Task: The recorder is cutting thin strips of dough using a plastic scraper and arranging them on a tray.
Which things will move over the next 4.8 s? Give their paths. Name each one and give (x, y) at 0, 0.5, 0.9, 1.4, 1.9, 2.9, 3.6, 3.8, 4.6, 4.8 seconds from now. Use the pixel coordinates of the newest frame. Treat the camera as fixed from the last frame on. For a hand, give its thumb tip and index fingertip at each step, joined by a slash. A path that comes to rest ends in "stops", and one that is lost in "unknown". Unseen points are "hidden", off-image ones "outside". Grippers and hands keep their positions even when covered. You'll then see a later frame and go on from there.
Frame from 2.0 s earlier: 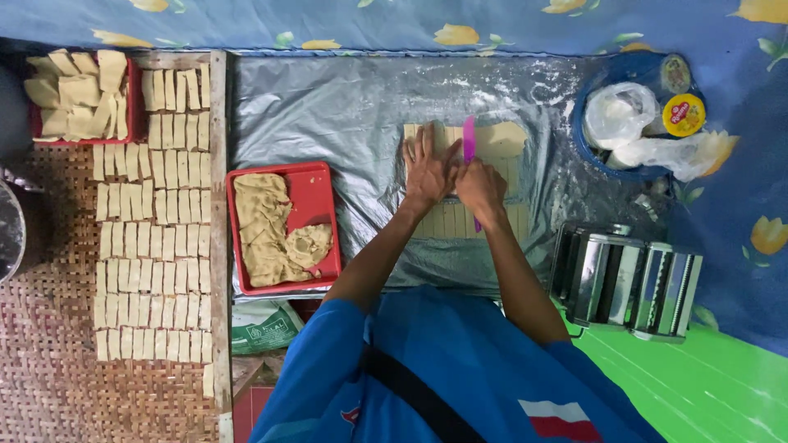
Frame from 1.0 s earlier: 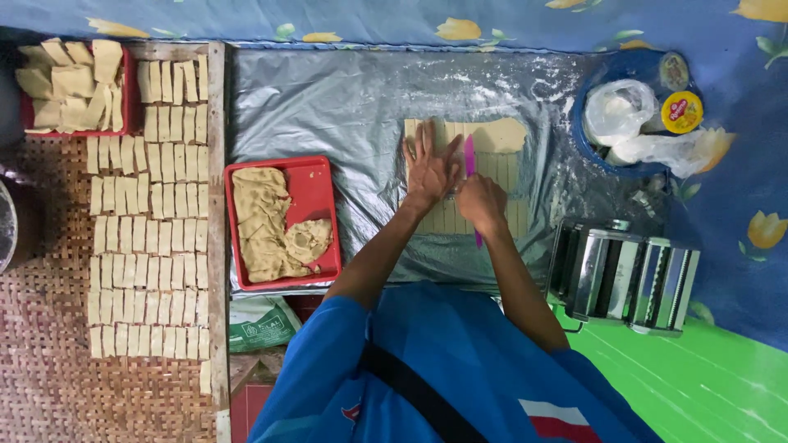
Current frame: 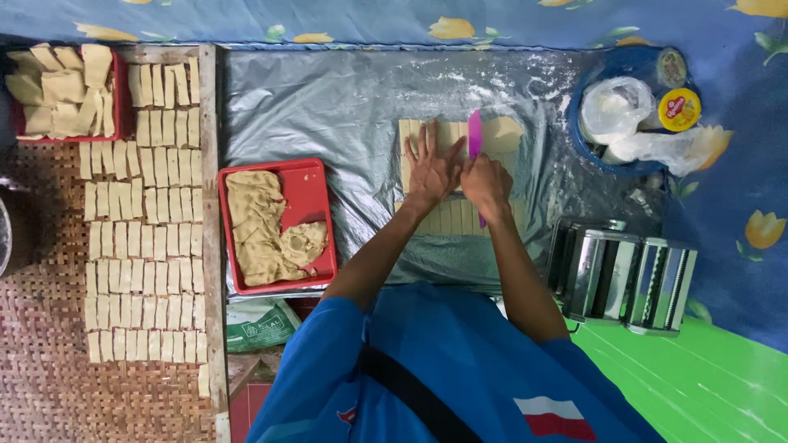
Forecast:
purple plastic scraper: (477, 159) (475, 167) (477, 185) (477, 158) (486, 160) (491, 183) (490, 157) stops
left hand: (459, 168)/(464, 139) (457, 168)/(464, 139) (459, 167)/(469, 141) (462, 169)/(468, 142) (471, 167)/(475, 135) (475, 171)/(477, 139) (474, 171)/(480, 141) stops
right hand: (470, 160)/(476, 170) (459, 180)/(469, 182) (460, 190)/(469, 202) (467, 160)/(471, 169) (479, 161)/(485, 173) (482, 181)/(487, 197) (482, 156)/(485, 169) (491, 158)/(494, 170) (485, 163)/(489, 170) (482, 170)/(484, 176)

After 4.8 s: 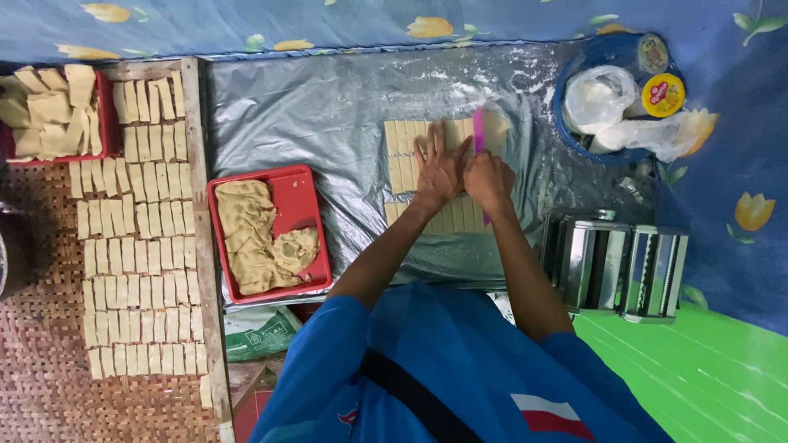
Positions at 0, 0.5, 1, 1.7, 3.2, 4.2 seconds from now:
purple plastic scraper: (480, 156) (483, 178) (485, 163) (490, 152) (494, 160) (504, 153)
left hand: (469, 165)/(472, 135) (470, 169)/(470, 140) (468, 167)/(471, 137) (470, 173)/(478, 141) (473, 168)/(467, 132) (463, 224)/(461, 197)
right hand: (472, 165)/(474, 171) (474, 184)/(481, 191) (477, 167)/(482, 179) (484, 153)/(491, 163) (482, 164)/(491, 170) (498, 151)/(501, 163)

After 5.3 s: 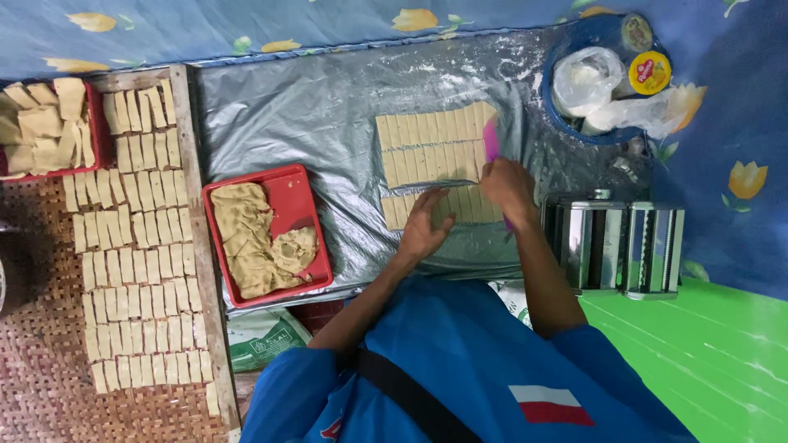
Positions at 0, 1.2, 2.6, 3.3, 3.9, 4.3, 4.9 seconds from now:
purple plastic scraper: (494, 164) (494, 165) (497, 149) (487, 158) (399, 196) (375, 202) (362, 216)
small dough offcut: (491, 114) (491, 114) (504, 118) (499, 115) (499, 115) (493, 115) (484, 146)
left hand: (454, 217)/(449, 191) (454, 217)/(454, 198) (447, 215)/(452, 198) (447, 208)/(449, 197) (388, 194)/(388, 196) (366, 200)/(366, 203) (353, 210)/(352, 208)
right hand: (489, 163)/(490, 178) (491, 166)/(498, 179) (494, 151)/(496, 161) (480, 166)/(483, 174) (453, 197)/(449, 190) (492, 125)/(492, 120) (483, 144)/(477, 135)

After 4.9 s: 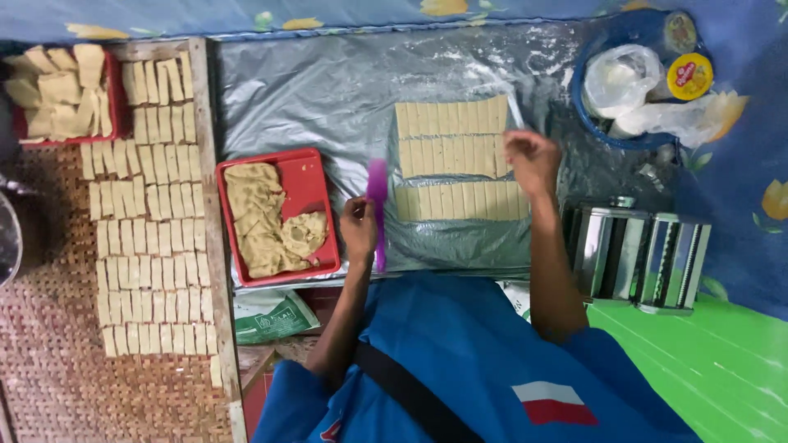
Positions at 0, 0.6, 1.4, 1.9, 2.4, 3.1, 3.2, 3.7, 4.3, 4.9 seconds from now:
small dough offcut: (511, 148) (391, 226) (324, 241) (318, 250) (401, 229) (461, 201) (461, 199) (393, 206) (292, 260) (283, 248)
thin dough trimming: (502, 112) (502, 112) (502, 112) (502, 112) (502, 112) (508, 94) (513, 91) (422, 188) (298, 260) (288, 249)
left hand: (369, 201)/(368, 198) (393, 223)/(397, 218) (344, 236)/(345, 236) (322, 233)/(331, 246) (401, 222)/(399, 215) (464, 216)/(454, 198) (461, 218)/(453, 199) (404, 206)/(402, 199) (320, 241)/(323, 231) (306, 234)/(318, 230)
right hand: (509, 144)/(504, 135) (399, 227)/(397, 217) (355, 254)/(355, 236) (378, 250)/(375, 234) (498, 140)/(497, 132) (501, 108)/(505, 103) (510, 104)/(511, 96) (428, 191)/(420, 184) (321, 248)/(307, 241) (309, 247)/(309, 230)

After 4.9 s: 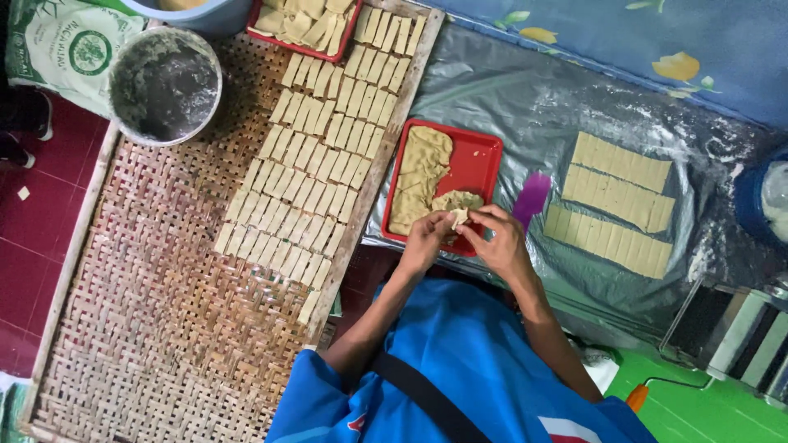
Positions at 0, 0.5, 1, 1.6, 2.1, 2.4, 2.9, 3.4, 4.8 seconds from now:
round lump of dough: (457, 207) (457, 207) (457, 207) (457, 207) (457, 207) (457, 207) (444, 212) stops
small dough offcut: (458, 218) (459, 225) (446, 215) (441, 215) (439, 207) (450, 196) (450, 197) hidden hidden
thin dough trimming: (461, 220) (460, 227) (446, 217) (441, 216) (440, 207) (452, 198) (454, 198) hidden hidden
left hand: (453, 215)/(460, 216) (461, 220)/(467, 229) (445, 220)/(449, 214) (446, 221)/(447, 220) (439, 214)/(448, 219) (447, 206)/(441, 187) (455, 204)/(452, 187) (448, 200)/(446, 197) (430, 188)/(429, 190)
right hand: (460, 227)/(467, 213) (464, 226)/(465, 224) (444, 228)/(449, 204) (449, 217)/(446, 213) (442, 216)/(443, 207) (460, 206)/(455, 200) (453, 206)/(451, 193) (445, 209)/(453, 189) (457, 188)/(459, 183)

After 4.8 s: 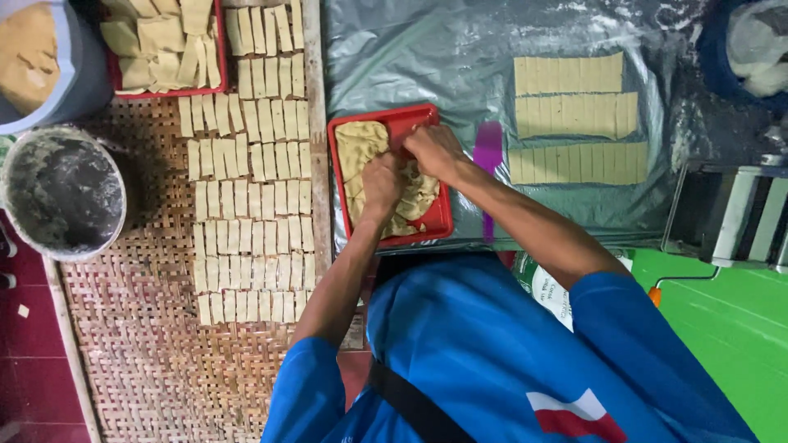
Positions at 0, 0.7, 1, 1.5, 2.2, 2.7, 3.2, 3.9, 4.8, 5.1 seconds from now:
round lump of dough: (416, 188) (414, 172) (397, 167) stops
cut dough strip: (516, 166) (516, 166) (516, 166) (516, 167) (496, 209) (430, 327) (298, 336) (295, 309) (297, 304) (290, 313)
cut dough strip: (528, 166) (528, 166) (523, 166) (516, 166) (487, 210) hidden hidden hidden hidden hidden
left hand: (394, 168)/(394, 171) (454, 167)/(452, 147) (496, 173)/(498, 160) (503, 149)/(498, 137) (469, 179)/(482, 172) (417, 288)/(433, 281) (315, 325)/(306, 318) (313, 300)/(308, 299) (317, 298)/(310, 301) (303, 303)/(300, 306)
right hand: (420, 160)/(419, 154) (486, 168)/(486, 156) (519, 165)/(519, 149) (525, 157)/(527, 151) (574, 181)/(569, 182) (426, 309)/(433, 307) (314, 316)/(301, 298) (306, 278)/(298, 275) (311, 274)/(306, 275) (311, 277)/(305, 275)

